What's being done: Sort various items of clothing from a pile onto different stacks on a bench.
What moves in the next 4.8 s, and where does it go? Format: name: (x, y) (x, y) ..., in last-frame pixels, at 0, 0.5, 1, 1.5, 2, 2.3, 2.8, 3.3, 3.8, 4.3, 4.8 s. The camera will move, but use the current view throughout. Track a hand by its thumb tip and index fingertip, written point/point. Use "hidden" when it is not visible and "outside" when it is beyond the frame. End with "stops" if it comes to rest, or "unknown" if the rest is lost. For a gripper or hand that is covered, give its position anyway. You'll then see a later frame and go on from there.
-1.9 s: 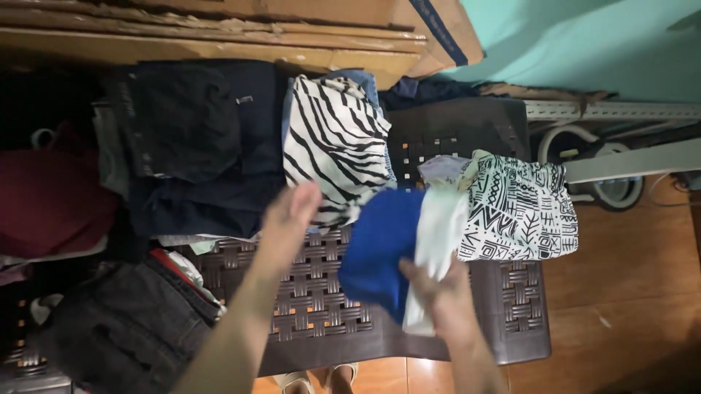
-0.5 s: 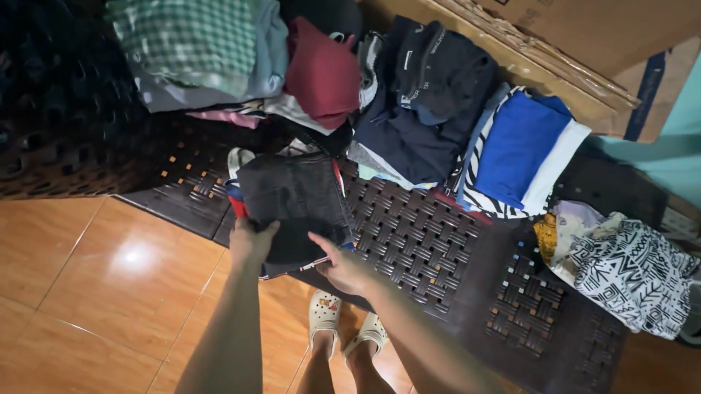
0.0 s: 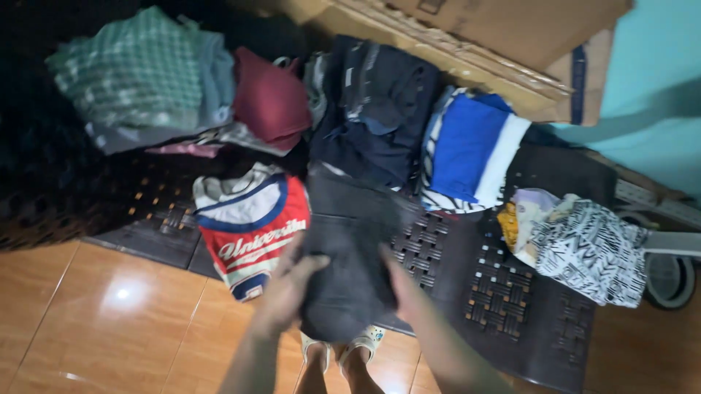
dark gray denim shorts: (348, 252) (535, 131) (489, 125) (477, 122) (475, 135) (475, 135) (475, 135) (475, 135) hidden hidden hidden
red University jersey: (252, 235) (252, 235) (252, 235) (252, 235) (252, 235) (271, 243) (282, 253) (368, 228) (502, 112) (465, 153) (467, 147)
left hand: (322, 253)/(315, 229) (490, 158)/(464, 115) (461, 196)/(475, 123) (457, 194)/(464, 127) (321, 216)/(320, 202) (241, 277)/(222, 274) (242, 274)/(246, 268) (361, 218)/(354, 140) (472, 140)/(488, 101) (461, 114)/(441, 100) (444, 103)/(429, 101)
right hand: (382, 247)/(365, 250) (547, 162)/(546, 151) (456, 177)/(493, 121) (447, 173)/(481, 121) (436, 172)/(446, 148) (314, 261)/(320, 250) (323, 268)/(314, 269) (425, 235)/(419, 210) (557, 169)/(571, 129) (527, 142)/(519, 143) (534, 112)/(537, 107)

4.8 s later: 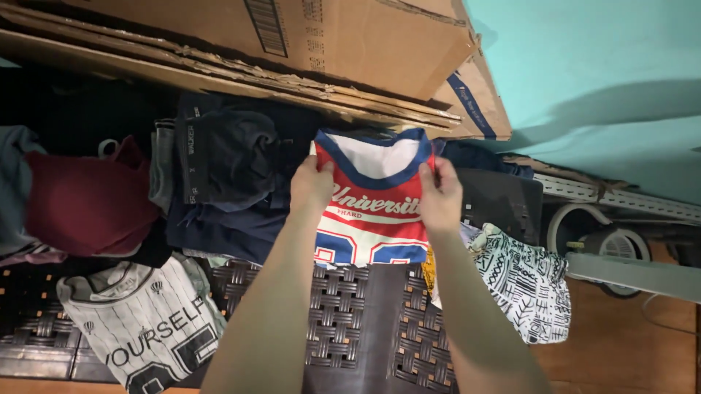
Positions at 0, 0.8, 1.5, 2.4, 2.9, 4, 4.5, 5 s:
white YOURSELF jersey: (145, 325) (145, 325) (162, 320) (386, 185) (424, 164) stops
black and white geometric print shorts: (524, 285) (524, 285) (524, 285) (524, 285) (501, 290) (403, 291) (386, 174) (359, 181)
left hand: (327, 165)/(314, 161) (270, 279)/(273, 254) (143, 343)/(128, 345) (314, 223)/(277, 174) (433, 294)/(433, 272) (428, 319)/(422, 280) (355, 169)/(350, 92) (390, 252)/(401, 195)
right hand: (422, 168)/(426, 160) (328, 229)/(328, 207) (201, 312)/(221, 300) (471, 234)/(460, 229) (532, 315)/(541, 303) (490, 393)/(476, 352) (424, 297)/(434, 297) (465, 333)/(467, 314)

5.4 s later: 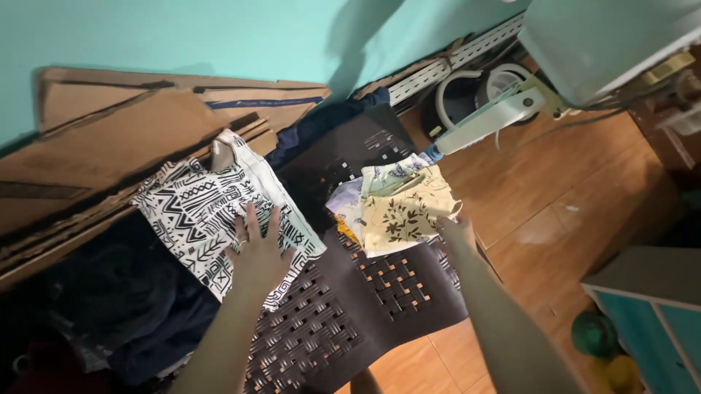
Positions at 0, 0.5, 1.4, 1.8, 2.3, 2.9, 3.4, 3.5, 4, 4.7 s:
black and white geometric print shorts: (219, 224) (247, 300) stops
cream leaf print shorts: (407, 213) (407, 213) (199, 203) (194, 241) (203, 230) (141, 314) (141, 314) hidden hidden hidden
purple butterfly print shorts: (392, 173) (392, 173) (392, 173) (392, 173) (399, 203) (267, 272) (76, 277) (102, 282) (166, 252) (193, 259)
yellow bandana print garment: (345, 229) (345, 229) (345, 229) (345, 229) (345, 229) (345, 229) (345, 229) (345, 229) (345, 229) (400, 207)
left hand: (294, 251)/(276, 207) (385, 288)/(385, 274) (181, 227)/(156, 180) (233, 248)/(191, 219) (257, 244)/(232, 209) (289, 256)/(290, 224) (93, 220)/(122, 172) (129, 230)/(130, 195) (289, 241)/(256, 201) (351, 295)/(350, 274)
right hand: (437, 217)/(443, 213) (439, 202)/(436, 206) (283, 280)/(303, 232) (312, 282)/(316, 262) (430, 221)/(430, 225) (372, 271)/(357, 255) (265, 291)/(273, 242) (243, 307)/(247, 260) (384, 239)/(387, 220) (431, 207)/(432, 213)

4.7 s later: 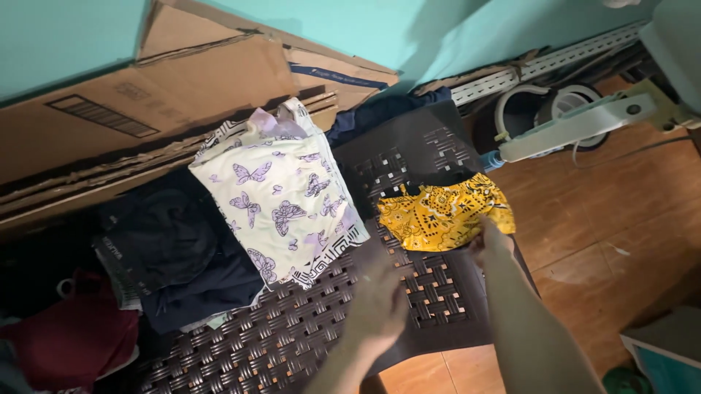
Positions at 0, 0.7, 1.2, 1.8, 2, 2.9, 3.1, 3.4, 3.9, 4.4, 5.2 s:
yellow bandana print garment: (444, 213) (309, 131) (255, 177) (254, 179) (266, 182) (265, 242) stops
folded plain black top: hidden (426, 228) (426, 228) (426, 215) (401, 216) (287, 193) stops
left hand: (398, 286)/(399, 264) (266, 155)/(265, 112) (298, 225)/(262, 193) (320, 216)/(311, 175) (339, 215)/(317, 185) outside/(69, 373) outside outside outside outside outside
right hand: (481, 217)/(480, 224) (384, 245)/(374, 212) (441, 244)/(444, 229) (447, 221)/(451, 214) (439, 214)/(437, 192) (229, 342)/(233, 330) outside outside outside outside (230, 373)/(240, 355)

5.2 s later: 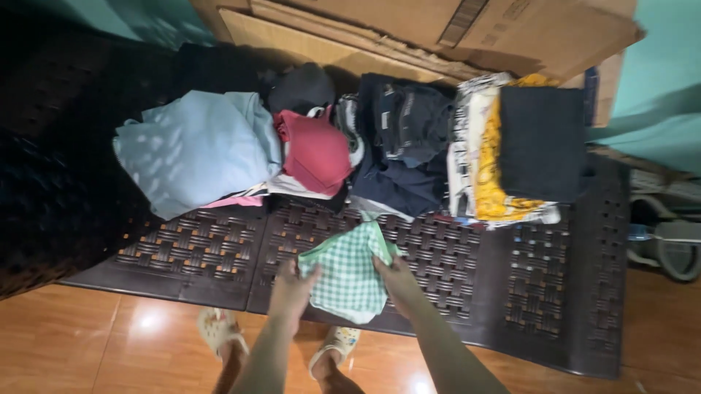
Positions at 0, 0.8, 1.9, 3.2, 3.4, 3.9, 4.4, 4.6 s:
green gingham top: (348, 274) (339, 241) (339, 241) (442, 270) (428, 259) (422, 264) stops
light blue shorts: (199, 151) (208, 149) (392, 238) stops
black shorts with white hearts: hidden hidden (217, 153) (217, 153) (217, 153) (217, 153) (207, 154) (195, 189)
left hand: (318, 267)/(306, 258) (146, 179)/(150, 182) (380, 276)/(370, 256) (423, 276)/(407, 251) (394, 264)/(381, 245) (197, 204)/(201, 201) (164, 174)/(173, 176) (148, 200)/(161, 189)
right hand: (377, 259)/(376, 253) (225, 157)/(257, 154) (448, 304)/(473, 290) (465, 292)/(466, 287) (428, 275)/(464, 268) (272, 203)/(278, 191) (245, 161)/(247, 169) (244, 217)/(244, 212)

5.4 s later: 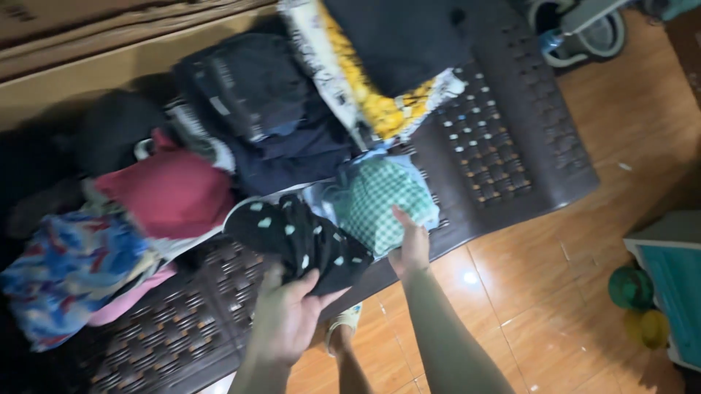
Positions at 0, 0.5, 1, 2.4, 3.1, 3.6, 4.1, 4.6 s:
green gingham top: (383, 202) (498, 158) (465, 167) stops
black shorts with white hearts: (298, 241) (410, 194) (390, 201) (296, 235) stops
blue and red patterned shorts: (71, 274) (71, 274) (71, 274) (192, 320) (378, 217) stops
pale yellow heart print shorts: hidden hidden hidden (90, 263) (90, 263) (92, 259) (47, 303) (152, 366)
left hand: (317, 272)/(312, 237) (383, 233)/(376, 217) (366, 227)/(324, 232) (148, 363)/(142, 326) (283, 297)/(268, 277) (70, 314)/(81, 305) outside outside/(223, 365)
right hand: (406, 211)/(406, 204) (521, 182)/(502, 168) (421, 208)/(424, 204) (252, 304)/(243, 285) (409, 251)/(417, 239) (156, 260)/(157, 259) (145, 283)/(148, 283) (233, 314)/(208, 315)

